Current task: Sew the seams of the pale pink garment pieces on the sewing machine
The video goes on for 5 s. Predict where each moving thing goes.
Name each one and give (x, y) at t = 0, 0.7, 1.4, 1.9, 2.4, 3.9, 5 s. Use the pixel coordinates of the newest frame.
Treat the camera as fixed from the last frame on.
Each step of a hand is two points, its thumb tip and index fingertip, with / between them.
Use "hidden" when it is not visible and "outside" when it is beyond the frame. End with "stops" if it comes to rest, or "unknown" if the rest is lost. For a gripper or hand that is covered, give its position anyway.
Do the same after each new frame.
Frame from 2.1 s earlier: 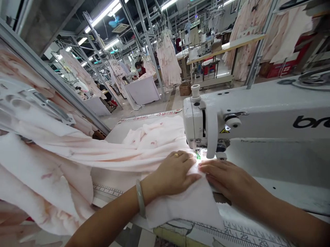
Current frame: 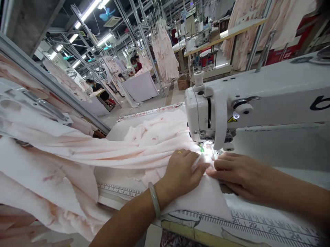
large pale pink garment panel: (150, 148) (151, 148) (150, 147) (147, 144) (146, 142) (145, 143) (147, 141)
left hand: (206, 162)/(198, 167) (211, 173)/(206, 175) (204, 170)/(206, 168) (198, 160)/(200, 161) (196, 162)/(198, 163) (203, 169)/(202, 171) (202, 167)/(202, 170)
right hand: (217, 176)/(213, 181) (220, 177)/(220, 186) unknown

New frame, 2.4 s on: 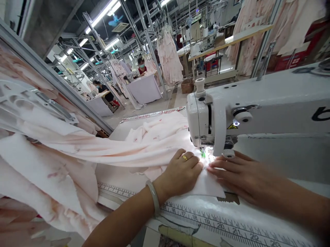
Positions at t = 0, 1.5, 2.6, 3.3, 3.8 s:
left hand: (196, 167)/(198, 168) (203, 175)/(202, 177) (202, 172)/(202, 175) (205, 178)/(206, 176) (205, 180)/(205, 178)

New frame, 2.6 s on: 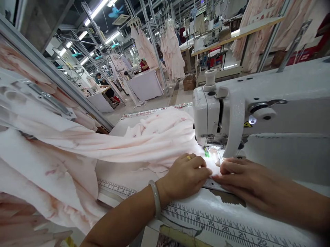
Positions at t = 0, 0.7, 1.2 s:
left hand: (206, 172)/(206, 175) (208, 179)/(209, 176) (209, 181)/(208, 178)
right hand: (225, 183)/(213, 186) (229, 181)/(212, 178) (223, 184)/(209, 179)

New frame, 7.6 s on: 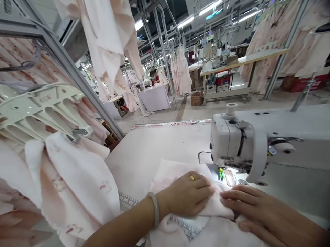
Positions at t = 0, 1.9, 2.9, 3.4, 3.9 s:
small curved pale pink fabric piece: (186, 220) (187, 202) (187, 214) (186, 214) (185, 212)
left hand: (209, 199)/(214, 194) (212, 187)/(219, 186) (216, 193)/(224, 196) (214, 186)/(221, 186) (208, 181)/(219, 178)
right hand: (237, 222)/(219, 203) (238, 203)/(226, 182) (239, 207)/(219, 190) (236, 208)/(220, 187) (236, 201)/(224, 185)

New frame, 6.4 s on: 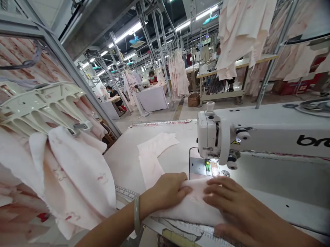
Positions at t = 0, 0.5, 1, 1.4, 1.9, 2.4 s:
small curved pale pink fabric piece: (188, 200) (165, 176) (163, 177) (164, 170) (164, 170) (162, 167)
left hand: (188, 189)/(184, 186) (197, 186)/(203, 183) (202, 192)/(209, 188) (204, 182)/(210, 179) (205, 184)/(208, 181) (202, 179)/(209, 178)

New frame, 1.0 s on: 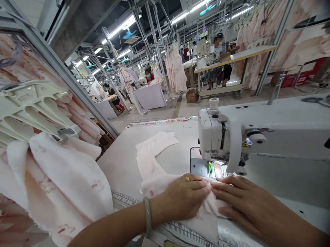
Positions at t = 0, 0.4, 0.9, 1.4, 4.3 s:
small curved pale pink fabric piece: (162, 182) (164, 173) (164, 172) (162, 169) (178, 166)
left hand: (205, 197)/(213, 191) (208, 185)/(213, 181) (208, 187)/(211, 183) (205, 182)/(212, 181) (171, 149)/(174, 147)
right hand: (219, 206)/(208, 191) (220, 199)/(207, 176) unknown

